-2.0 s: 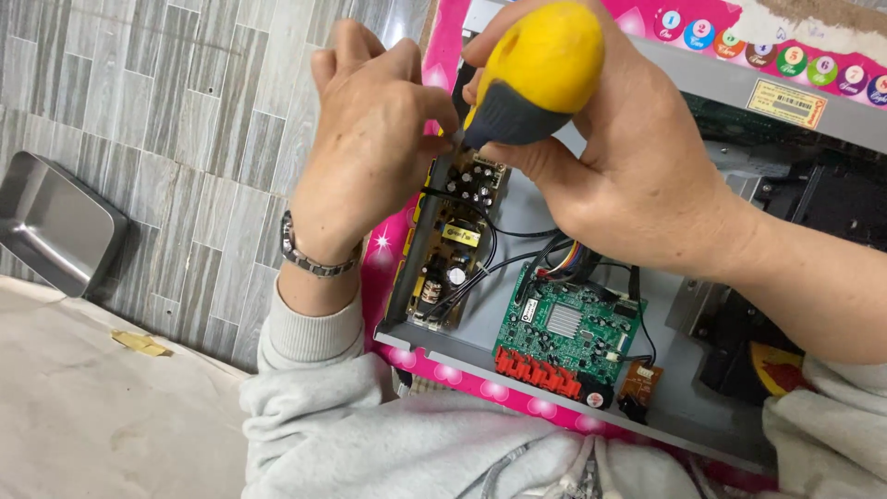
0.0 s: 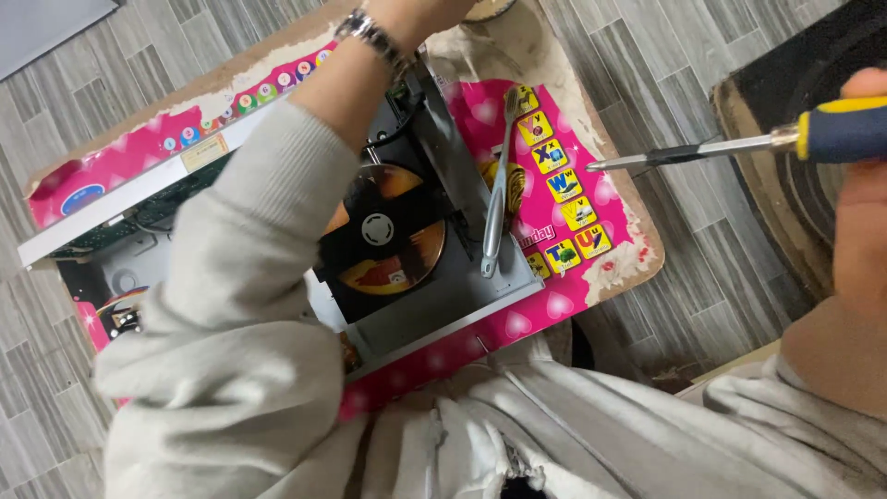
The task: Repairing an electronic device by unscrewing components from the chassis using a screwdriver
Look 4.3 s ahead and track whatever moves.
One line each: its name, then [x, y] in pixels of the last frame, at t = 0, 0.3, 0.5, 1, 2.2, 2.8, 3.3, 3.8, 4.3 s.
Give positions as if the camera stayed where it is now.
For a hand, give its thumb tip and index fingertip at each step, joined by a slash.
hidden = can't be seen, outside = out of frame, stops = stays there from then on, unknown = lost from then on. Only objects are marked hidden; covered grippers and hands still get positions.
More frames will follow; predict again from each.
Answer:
yellow and dark grey screwdriver: hidden [759, 125] [715, 122] [109, 249] [78, 393] [67, 466] [58, 471] [51, 471] [27, 479]

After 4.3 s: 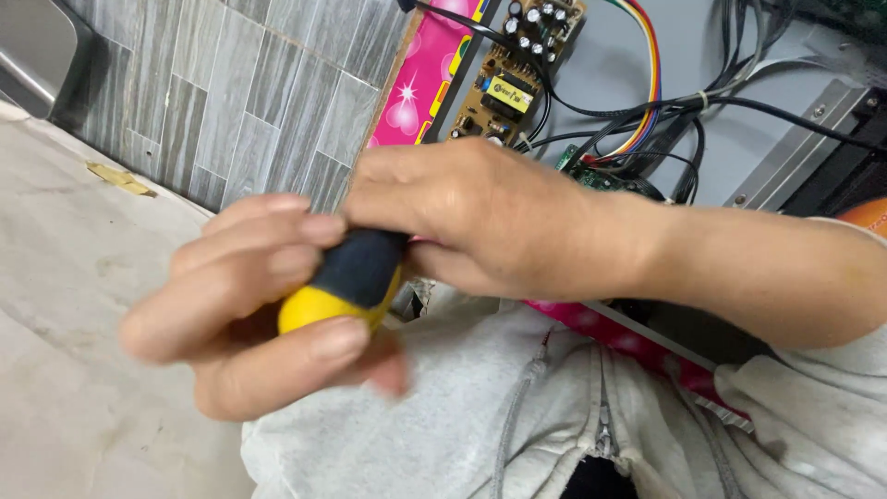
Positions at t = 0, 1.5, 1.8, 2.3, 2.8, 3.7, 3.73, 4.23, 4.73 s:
yellow and dark grey screwdriver: [353, 277] [395, 300] [397, 302] [430, 255] [404, 275] [428, 291] [441, 291] [405, 277] [422, 272]
left hand: [375, 385]/[339, 336] [437, 364]/[391, 351] [426, 367]/[402, 342] [434, 370]/[445, 284] [418, 388]/[363, 304] [441, 392]/[438, 275] [412, 390]/[447, 277] [487, 330]/[400, 231] [417, 250]/[415, 236]
right hand: [415, 274]/[362, 245] [444, 274]/[385, 229] [449, 267]/[375, 222] [471, 248]/[390, 205] [466, 250]/[407, 181] [470, 254]/[398, 210] [473, 257]/[400, 216] [463, 240]/[407, 187] [496, 260]/[405, 178]

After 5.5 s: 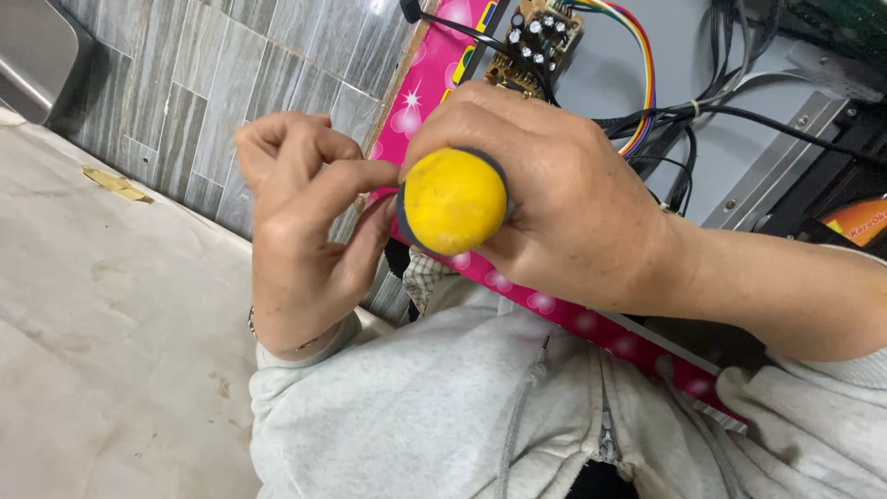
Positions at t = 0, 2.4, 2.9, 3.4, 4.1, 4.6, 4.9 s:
yellow and dark grey screwdriver: [450, 201] hidden [548, 142] [537, 124] [541, 117] [472, 127] [396, 99]
left hand: [396, 207]/[400, 178] [653, 119]/[602, 54] [321, 96]/[334, 63] [347, 104]/[360, 75] [353, 109]/[369, 83] [338, 107]/[324, 69] [431, 220]/[440, 213]

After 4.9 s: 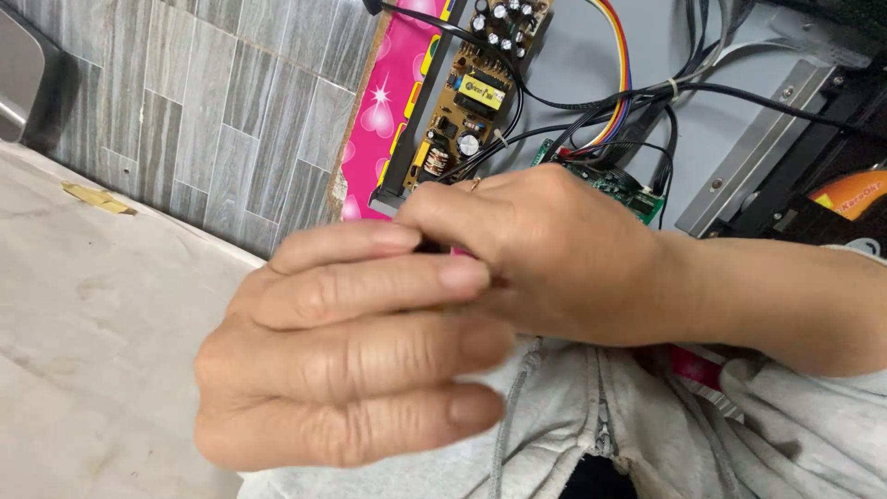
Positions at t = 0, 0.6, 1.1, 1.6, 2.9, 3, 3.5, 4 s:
yellow and dark grey screwdriver: [432, 249] [423, 240] [414, 269] [425, 298] [405, 253] [420, 272] [417, 277] [445, 281]
left hand: [489, 416]/[495, 400] [498, 376]/[457, 321] [508, 374]/[506, 371] [511, 388]/[482, 343] [457, 291]/[395, 198] [445, 266]/[410, 232] [500, 330]/[412, 225] [484, 319]/[431, 264]
right hand: [438, 291]/[424, 257] [426, 282]/[397, 230] [467, 268]/[404, 218] [453, 274]/[411, 232] [464, 261]/[393, 209] [442, 292]/[397, 218] [453, 264]/[423, 202] [457, 284]/[422, 214]

